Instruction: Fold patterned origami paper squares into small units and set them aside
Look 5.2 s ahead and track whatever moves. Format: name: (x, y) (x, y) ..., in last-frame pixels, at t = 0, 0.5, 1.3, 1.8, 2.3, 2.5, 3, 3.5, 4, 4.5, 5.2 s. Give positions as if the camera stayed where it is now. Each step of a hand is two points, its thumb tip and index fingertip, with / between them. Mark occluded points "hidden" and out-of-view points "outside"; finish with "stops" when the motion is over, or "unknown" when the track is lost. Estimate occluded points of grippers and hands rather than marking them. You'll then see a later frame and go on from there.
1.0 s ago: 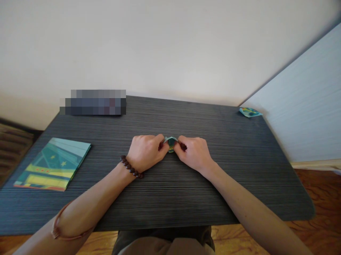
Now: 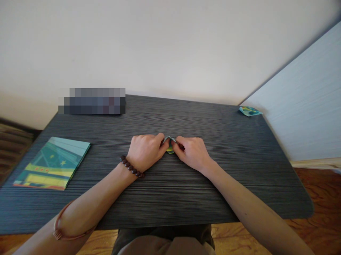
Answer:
left hand: (167, 141)/(158, 145) (168, 142)/(160, 146) (168, 142)/(167, 145) (169, 143)/(168, 145) (165, 142)/(167, 144) (169, 143)/(170, 142) (172, 141)/(174, 132) (176, 144)/(174, 137) (175, 148)/(173, 143) (175, 148)/(173, 142) (175, 151)/(170, 154)

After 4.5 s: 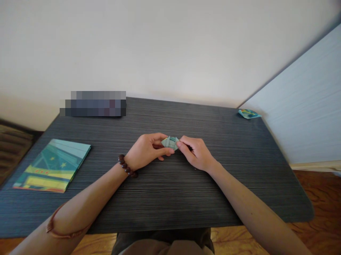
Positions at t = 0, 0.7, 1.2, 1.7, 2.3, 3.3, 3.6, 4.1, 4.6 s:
green and yellow origami boat: (170, 143) (167, 147) (173, 149) (173, 145) (172, 150) (173, 137) (172, 133) (174, 135) (172, 136)
left hand: (174, 151)/(173, 145) (175, 154)/(170, 156) (174, 148)/(172, 148) (169, 141)/(169, 144) (171, 146)/(170, 144) (162, 131)/(160, 132) (158, 128)/(156, 130) (166, 141)/(168, 134) (167, 140)/(165, 140)
right hand: (178, 145)/(184, 153) (176, 147)/(174, 151) (179, 146)/(179, 151) (172, 153)/(181, 156) (176, 148)/(177, 148) (187, 136)/(186, 135) (189, 134)/(187, 133) (187, 136)/(187, 135) (185, 139)/(184, 138)

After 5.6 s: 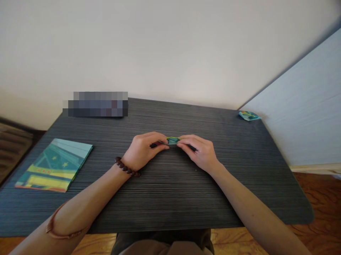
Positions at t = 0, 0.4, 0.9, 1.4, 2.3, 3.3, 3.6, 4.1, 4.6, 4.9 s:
right hand: (181, 146)/(177, 145) (181, 146)/(177, 146) (179, 149)/(175, 148) (180, 145)/(179, 144) (178, 146)/(176, 143) (177, 145)/(176, 142) (178, 145)/(177, 144) (173, 147)/(178, 146) (180, 146)/(180, 146) (181, 146)/(179, 140)

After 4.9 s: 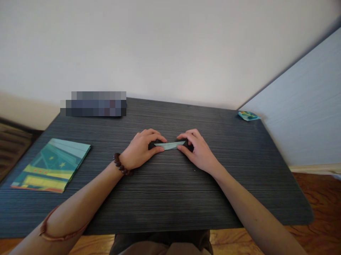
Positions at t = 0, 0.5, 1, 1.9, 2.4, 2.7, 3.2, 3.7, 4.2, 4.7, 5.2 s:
left hand: (164, 148)/(166, 143) (165, 149)/(167, 143) (167, 148)/(167, 145) (165, 147)/(166, 148) (162, 145)/(166, 150) (166, 152)/(167, 148) (168, 150)/(167, 152) (168, 149)/(168, 150) (168, 149)/(169, 152) (168, 152)/(168, 152) (169, 152)/(166, 156)
right hand: (180, 146)/(178, 140) (177, 148)/(176, 146) (176, 149)/(175, 143) (176, 147)/(174, 146) (177, 146)/(174, 146) (176, 148)/(174, 147) (174, 150)/(174, 149) (173, 152)/(173, 149) (174, 149)/(173, 150) (175, 149)/(175, 146) (175, 151)/(176, 148)

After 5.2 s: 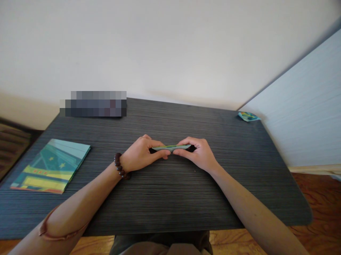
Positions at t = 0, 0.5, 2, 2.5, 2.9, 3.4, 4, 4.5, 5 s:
left hand: (169, 152)/(167, 157) (166, 151)/(168, 159) (165, 144)/(167, 143) (163, 149)/(171, 146) (166, 149)/(172, 145) (166, 147)/(168, 144) (166, 146)/(167, 146) (165, 148)/(166, 148) (163, 146)/(165, 142)
right hand: (175, 152)/(176, 149) (178, 146)/(175, 150) (178, 150)/(176, 148) (177, 152)/(176, 153) (178, 150)/(174, 147) (176, 147)/(174, 146) (177, 148)/(173, 147) (177, 149)/(173, 149) (180, 145)/(175, 143)

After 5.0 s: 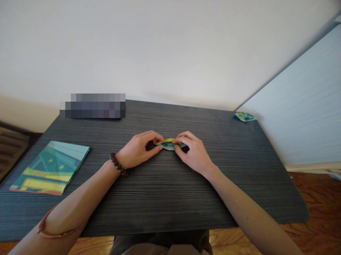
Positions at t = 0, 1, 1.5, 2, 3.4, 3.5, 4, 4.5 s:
green and yellow origami boat: (169, 144) (169, 140) (169, 143) (169, 141) (246, 134) (248, 133) (250, 128) (250, 128)
left hand: (162, 147)/(164, 143) (159, 141)/(158, 139) (161, 143)/(161, 141) (161, 147)/(159, 138) (177, 147)/(175, 133) (177, 147)/(175, 133) (177, 147)/(175, 133) (175, 150)/(173, 134)
right hand: (178, 145)/(173, 144) (181, 143)/(180, 141) (180, 142)/(178, 142) (183, 138)/(180, 137) (257, 132)/(253, 131) (260, 131)/(256, 131) (255, 132)/(260, 129) (192, 140)/(189, 134)

